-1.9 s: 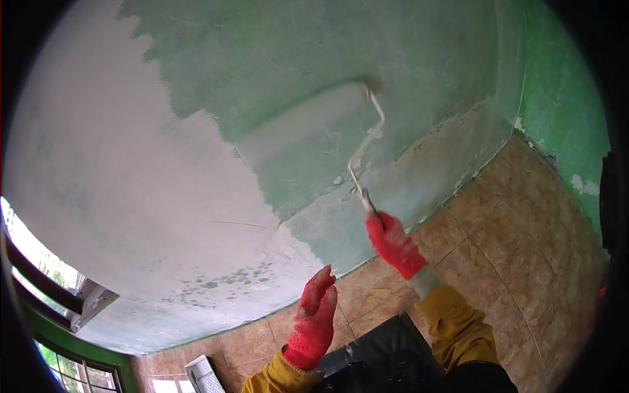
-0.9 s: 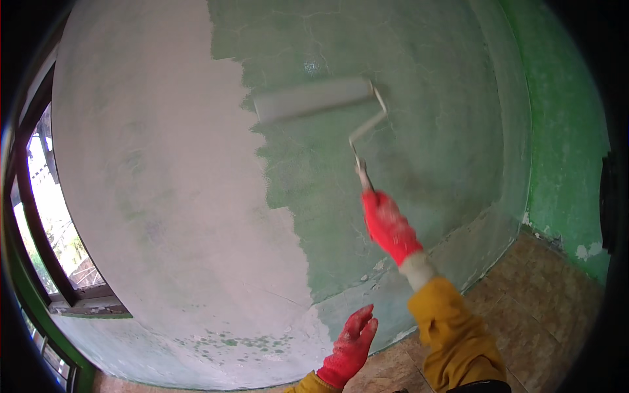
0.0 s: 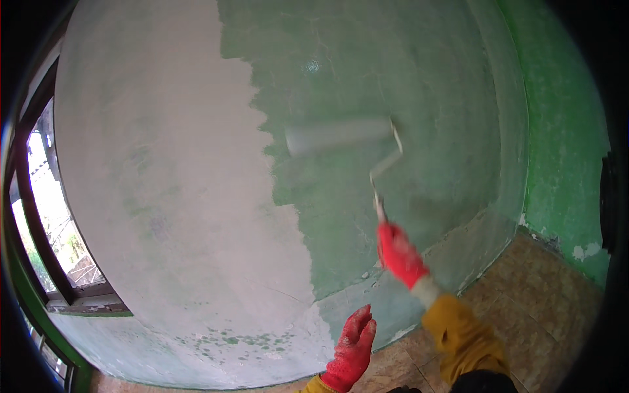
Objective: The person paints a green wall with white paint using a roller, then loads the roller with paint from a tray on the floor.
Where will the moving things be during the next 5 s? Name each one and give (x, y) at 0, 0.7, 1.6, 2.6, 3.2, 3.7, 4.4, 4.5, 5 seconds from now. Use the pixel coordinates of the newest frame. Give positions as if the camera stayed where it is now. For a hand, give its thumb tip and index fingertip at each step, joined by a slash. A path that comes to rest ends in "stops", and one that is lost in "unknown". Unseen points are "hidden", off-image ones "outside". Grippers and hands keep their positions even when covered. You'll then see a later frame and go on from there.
paint roller: (341, 135) (382, 265) (378, 183) (365, 195) (383, 318) (370, 201) (378, 302) (375, 279) (345, 209)
left hand: (373, 325)/(367, 309) (381, 330)/(379, 315) (374, 332)/(372, 319) (379, 343)/(379, 328) (380, 345)/(384, 332) (379, 343)/(383, 329) (385, 342)/(384, 330) (388, 342)/(389, 329) (378, 342)/(379, 327)
right hand: (382, 228)/(381, 238) (409, 326)/(409, 332) (416, 255)/(417, 259) (406, 268)/(406, 278) (409, 359)/(409, 364) (404, 277)/(402, 285) (406, 348)/(406, 355) (405, 332)/(404, 339) (381, 284)/(381, 290)

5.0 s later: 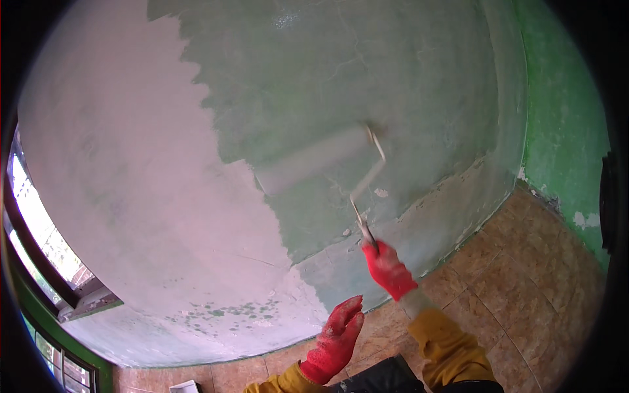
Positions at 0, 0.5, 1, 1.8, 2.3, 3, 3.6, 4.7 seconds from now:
paint roller: (316, 159) (332, 199) (341, 244) (363, 311) (381, 297) (394, 282) (372, 51) hidden
left hand: (359, 317)/(360, 299) (359, 317)/(358, 303) (339, 314)/(339, 304) (370, 333)/(372, 328) (371, 334)/(373, 329) (356, 315)/(359, 310) (450, 136)/(441, 126) unknown
right hand: (364, 245)/(366, 250) (371, 273)/(372, 279) (373, 307)/(379, 311) (380, 334)/(383, 346) (413, 323)/(415, 333) (425, 302)/(430, 314) (457, 105)/(459, 128) unknown

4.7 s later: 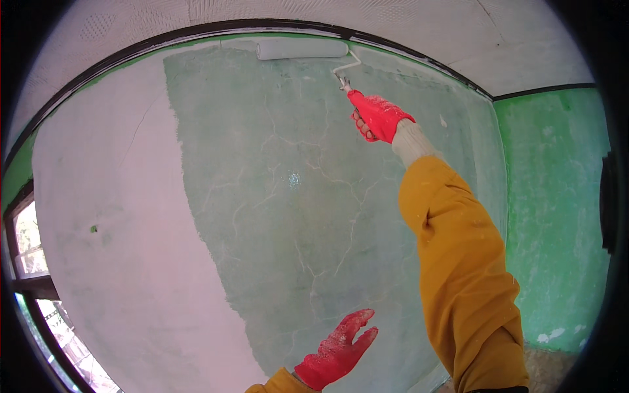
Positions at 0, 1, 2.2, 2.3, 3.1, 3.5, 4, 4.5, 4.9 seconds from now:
paint roller: (305, 49) (324, 137) (348, 292) (341, 284) (347, 302) (357, 320) (360, 348) (366, 358) outside
left hand: (372, 335)/(370, 315) (384, 363)/(384, 345) (395, 351)/(398, 350) (392, 341)/(394, 339) (389, 370)/(384, 361) outside outside outside outside
right hand: (349, 92)/(358, 117) (388, 212)/(389, 227) (394, 362)/(392, 365) (393, 354)/(390, 359) (391, 363)/(389, 370) (387, 375)/(386, 378) outside outside outside

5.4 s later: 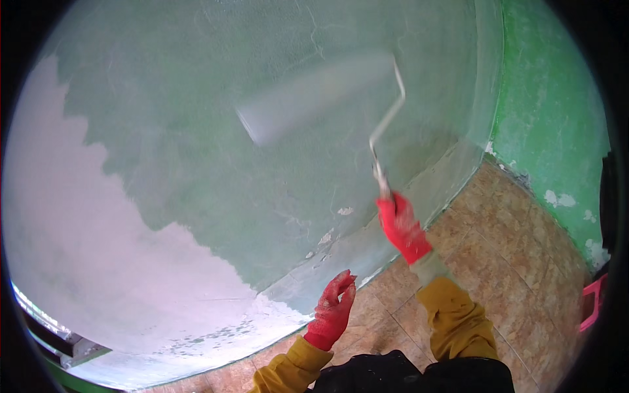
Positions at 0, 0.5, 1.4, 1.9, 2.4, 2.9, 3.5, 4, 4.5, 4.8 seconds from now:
paint roller: (317, 97) (343, 213) (349, 232) (319, 161) (357, 282) (360, 282) (257, 75) (321, 189) (235, 60) hidden
left hand: (352, 291)/(346, 275) (349, 322)/(344, 304) (358, 328)/(357, 309) (354, 325)/(352, 307) (349, 331)/(348, 313) (352, 331)/(351, 314) (383, 311)/(377, 293) (374, 310)/(364, 291) (363, 307)/(338, 293) (357, 311)/(328, 296)
right hand: (380, 201)/(377, 205) (378, 281)/(378, 286) (392, 285)/(393, 287) (379, 244)/(376, 246) (387, 312)/(391, 317) (391, 308)/(393, 317) (369, 194)/(369, 197) (377, 265)/(376, 264) (342, 192)/(343, 187) (283, 67)/(280, 93)

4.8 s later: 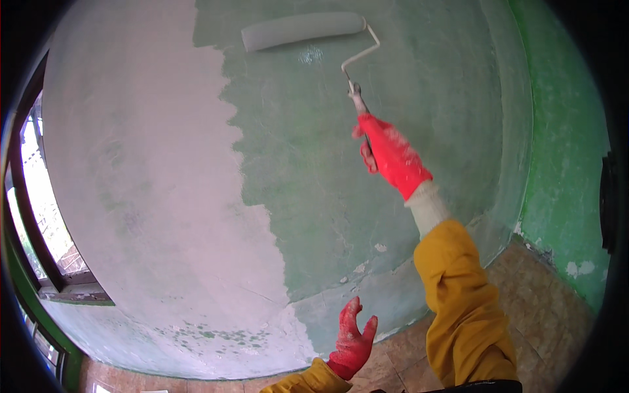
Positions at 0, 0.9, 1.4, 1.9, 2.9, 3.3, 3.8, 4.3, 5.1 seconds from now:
paint roller: (305, 29) (287, 58) (337, 230) (318, 49) (294, 119) (278, 7) (336, 253) (259, 3) (318, 185)
left hand: (376, 321)/(356, 300) (378, 321)/(356, 299) (367, 323)/(337, 300) (349, 321)/(319, 300) (352, 324)/(325, 303) (347, 324)/(316, 303) (356, 332)/(323, 307) (345, 326)/(315, 305) (348, 330)/(317, 309)
right hand: (365, 126)/(359, 142) (351, 159)/(352, 177) (365, 305)/(363, 309) (322, 96)/(323, 122) (340, 225)/(341, 239) (319, 98)/(323, 122) (363, 319)/(365, 322) (307, 79)/(314, 102) (353, 275)/(353, 283)

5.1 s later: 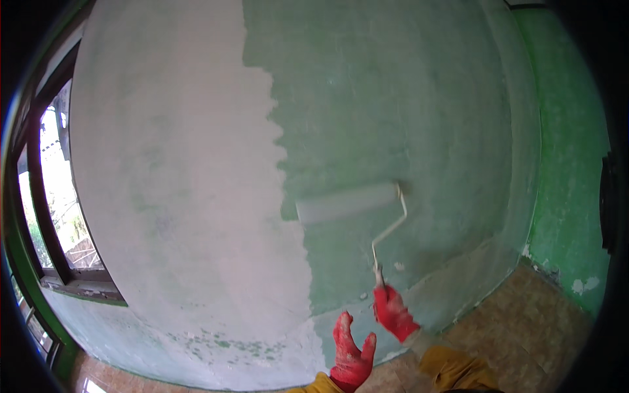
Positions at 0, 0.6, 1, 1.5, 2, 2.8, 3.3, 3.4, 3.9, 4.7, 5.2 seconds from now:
paint roller: (349, 202) (325, 50) (351, 180) (313, 22) (316, 37) (306, 27) (308, 48) (329, 141) (359, 295) (348, 318) (335, 193)
left hand: (374, 337)/(347, 315) (369, 332)/(343, 311) (370, 333)/(341, 313) (362, 330)/(337, 310) (370, 333)/(344, 314) (373, 332)/(349, 313) (354, 325)/(334, 307) (354, 329)/(341, 313) (387, 349)/(377, 340) (371, 366)/(365, 359) (358, 336)/(348, 321)
right hand: (379, 287)/(377, 295) (361, 144)/(364, 161) (376, 265)/(375, 270) (353, 101)/(357, 122) (357, 120)/(362, 146) (354, 108)/(359, 135) (354, 138)/(360, 157) (371, 236)/(373, 242) (378, 355)/(379, 357) (369, 376)/(367, 381) (368, 296)/(364, 300)

